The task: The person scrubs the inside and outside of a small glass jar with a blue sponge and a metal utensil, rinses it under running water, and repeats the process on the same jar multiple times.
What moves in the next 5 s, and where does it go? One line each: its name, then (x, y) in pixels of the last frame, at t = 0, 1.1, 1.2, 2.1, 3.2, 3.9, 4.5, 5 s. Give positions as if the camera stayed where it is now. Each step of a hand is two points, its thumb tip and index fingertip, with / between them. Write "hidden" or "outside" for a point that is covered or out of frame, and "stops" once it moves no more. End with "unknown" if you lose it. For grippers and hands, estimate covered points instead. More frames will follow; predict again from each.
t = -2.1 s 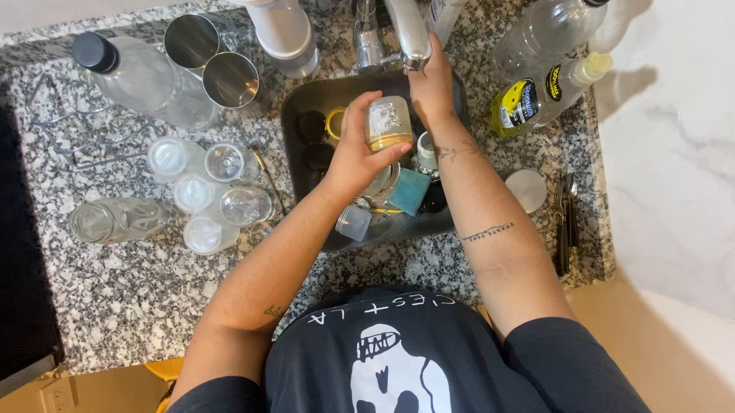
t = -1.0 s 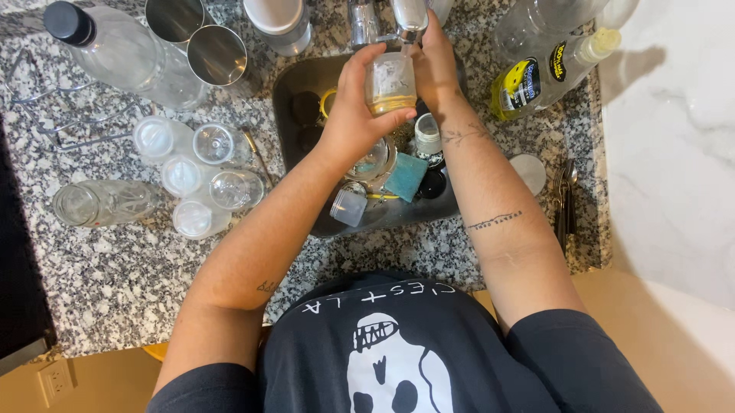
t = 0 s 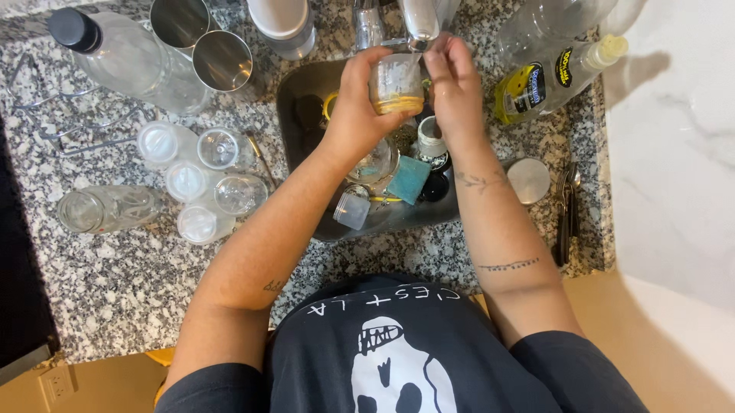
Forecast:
small glass jar with gold rim: (397, 84) (407, 105) (406, 102) (405, 88) (368, 151) (367, 178) stops
metal knife: (434, 48) (435, 69) (432, 68) (443, 67) (401, 110) (386, 166) (378, 166) (379, 167)
left hand: (414, 112)/(387, 55) (405, 132)/(404, 83) (412, 133)/(403, 79) (428, 127)/(406, 56) (335, 146)/(356, 121) (349, 191)/(359, 149) (367, 198)/(354, 150) (371, 199)/(353, 156)
right hand: (432, 56)/(425, 59) (394, 110)/(414, 83) (395, 105)/(415, 88) (432, 81)/(413, 71) (410, 116)/(408, 133) (355, 220)/(401, 184) (362, 209)/(397, 173) (367, 223)/(400, 176)

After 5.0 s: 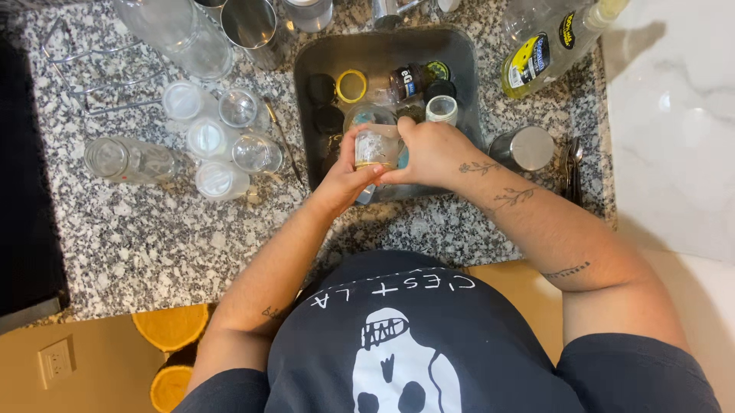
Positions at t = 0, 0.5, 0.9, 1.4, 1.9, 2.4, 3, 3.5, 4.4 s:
small glass jar with gold rim: (376, 148) (381, 158) (381, 164) (382, 158) (380, 152) (382, 159) (379, 158) (378, 156) (376, 152)
metal knife: (390, 131) (399, 157) (398, 164) (402, 155) (400, 138) (399, 134) (397, 151) (396, 149) (393, 135)
left hand: (380, 166)/(364, 126) (387, 176)/(363, 138) (392, 178)/(367, 145) (395, 169)/(367, 140) (388, 160)/(360, 127) (387, 168)/(363, 135) stops
right hand: (377, 184)/(410, 142) (395, 195)/(417, 154) (396, 192)/(414, 164) (401, 184)/(416, 156) (416, 157)/(434, 149) (405, 188)/(429, 148) (400, 185)/(417, 155) (398, 178)/(416, 153) (397, 184)/(415, 142)

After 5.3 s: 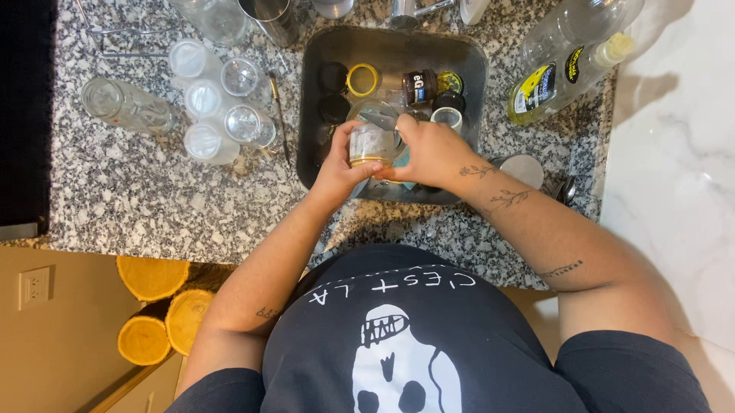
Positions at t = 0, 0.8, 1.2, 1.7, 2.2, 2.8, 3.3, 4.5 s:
metal knife: (387, 122) (376, 146) (376, 146) (387, 127) (376, 142) (378, 136) (379, 134) (380, 130)
right hand: (376, 176)/(407, 140) (379, 174)/(395, 151) (381, 179)/(397, 152) (395, 134)/(404, 138) (387, 143)/(397, 149) (389, 141)/(398, 150) (389, 141)/(404, 143) (391, 142)/(405, 142)

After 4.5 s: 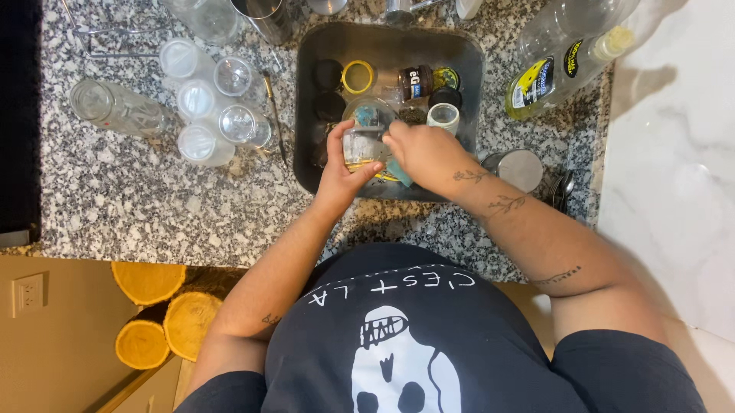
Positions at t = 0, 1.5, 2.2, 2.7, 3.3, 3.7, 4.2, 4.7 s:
metal knife: (377, 130) (382, 149) (381, 142) (387, 128) (383, 142) (375, 143) (372, 141) (373, 149)
left hand: (378, 162)/(347, 120) (345, 145)/(347, 140) (345, 144)/(350, 140) (352, 143)/(328, 131) (374, 172)/(348, 126) (367, 169)/(343, 130) (369, 170)/(344, 132) (371, 174)/(343, 141)
right hand: (388, 142)/(402, 141) (377, 177)/(402, 157) (371, 182)/(396, 154) (383, 163)/(403, 145) (379, 181)/(399, 154) (376, 175)/(392, 149) (372, 176)/(388, 142) (373, 176)/(388, 151)

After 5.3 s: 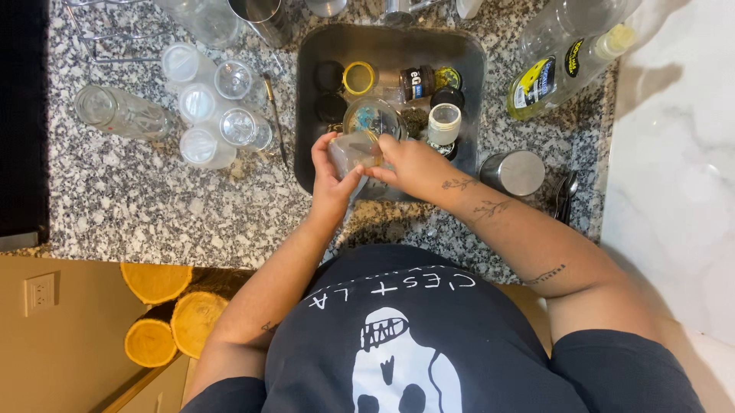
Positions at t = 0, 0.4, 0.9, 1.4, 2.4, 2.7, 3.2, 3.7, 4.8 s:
left hand: (360, 165)/(331, 135) (365, 167)/(340, 148) (369, 172)/(347, 132) (368, 175)/(347, 138) (367, 174)/(346, 140) (369, 174)/(346, 138) stops
right hand: (368, 174)/(382, 152) (371, 183)/(389, 149) (362, 191)/(391, 150) (363, 189)/(379, 156) (369, 189)/(376, 160) (365, 186)/(379, 155) (366, 181)/(377, 155) (393, 150)/(393, 158) (366, 184)/(388, 156)

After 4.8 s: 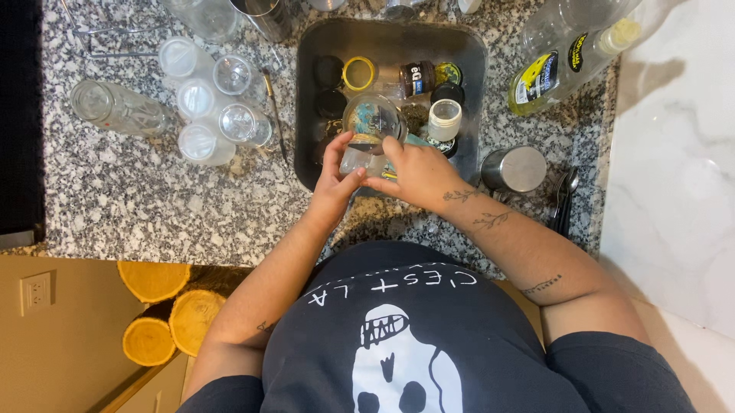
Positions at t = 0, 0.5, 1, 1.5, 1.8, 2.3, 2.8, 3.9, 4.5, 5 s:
small glass jar with gold rim: (362, 157) (363, 157) (363, 157) (365, 164) (367, 172) (362, 171) (360, 169) (355, 156) (362, 164) (364, 166)
left hand: (362, 168)/(347, 132) (367, 171)/(349, 133) (372, 175)/(351, 136) (367, 172)/(356, 133) (361, 177)/(367, 144) (363, 189)/(366, 145) (362, 185)/(364, 142) (362, 179)/(335, 132) (357, 172)/(338, 156) (367, 175)/(359, 157)
right hand: (368, 182)/(390, 154) (370, 183)/(393, 157) (370, 181)/(389, 152) (381, 188)/(394, 153) (384, 190)/(391, 155) (377, 188)/(383, 154) (375, 186)/(383, 157) (362, 192)/(385, 159) stops

